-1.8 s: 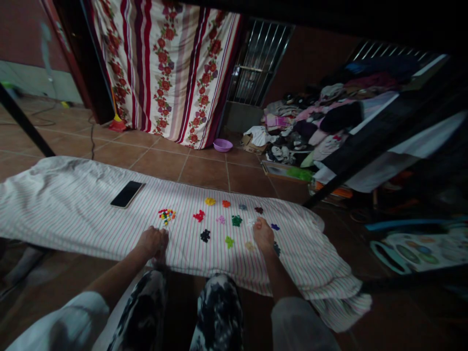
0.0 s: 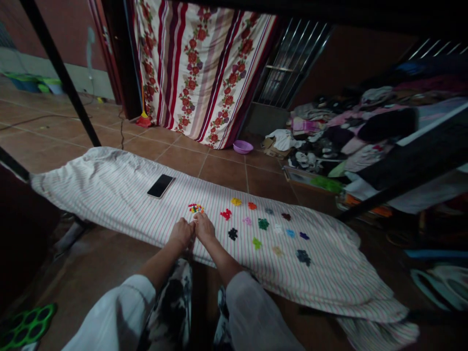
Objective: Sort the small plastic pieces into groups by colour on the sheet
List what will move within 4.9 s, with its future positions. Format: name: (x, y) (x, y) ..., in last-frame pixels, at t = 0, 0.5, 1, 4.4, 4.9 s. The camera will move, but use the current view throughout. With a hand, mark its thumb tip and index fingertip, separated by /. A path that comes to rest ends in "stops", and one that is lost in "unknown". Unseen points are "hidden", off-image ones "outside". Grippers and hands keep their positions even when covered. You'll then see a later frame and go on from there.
small pale plastic piece: (194, 216) (197, 219) (241, 226) hidden hidden
right hand: (196, 222)/(193, 220) (199, 225)/(197, 220) (243, 230)/(239, 226) (279, 313)/(273, 306) (255, 284)/(250, 277)

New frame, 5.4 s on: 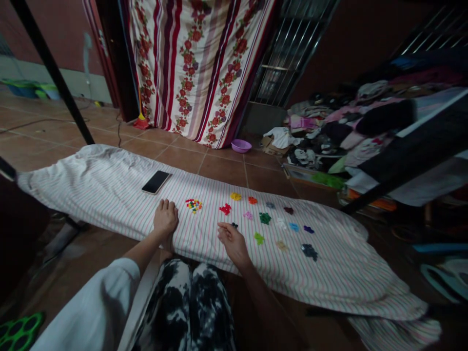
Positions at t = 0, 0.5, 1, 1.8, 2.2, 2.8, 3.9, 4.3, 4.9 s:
small orange plastic piece: hidden hidden hidden (202, 207) (204, 207) (242, 201) hidden hidden hidden
right hand: (219, 229)/(217, 226) (204, 209)/(200, 208) (201, 209)/(200, 209) (205, 208)/(201, 207) (208, 210)/(204, 207) (244, 205)/(239, 200) unknown

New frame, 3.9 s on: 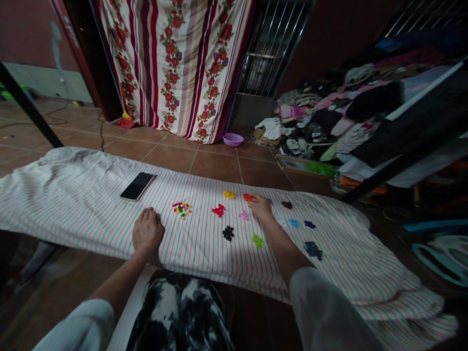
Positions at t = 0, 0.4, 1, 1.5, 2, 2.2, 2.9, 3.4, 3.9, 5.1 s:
small orange plastic piece: hidden hidden hidden hidden hidden hidden (188, 210) (190, 208) (245, 196) hidden

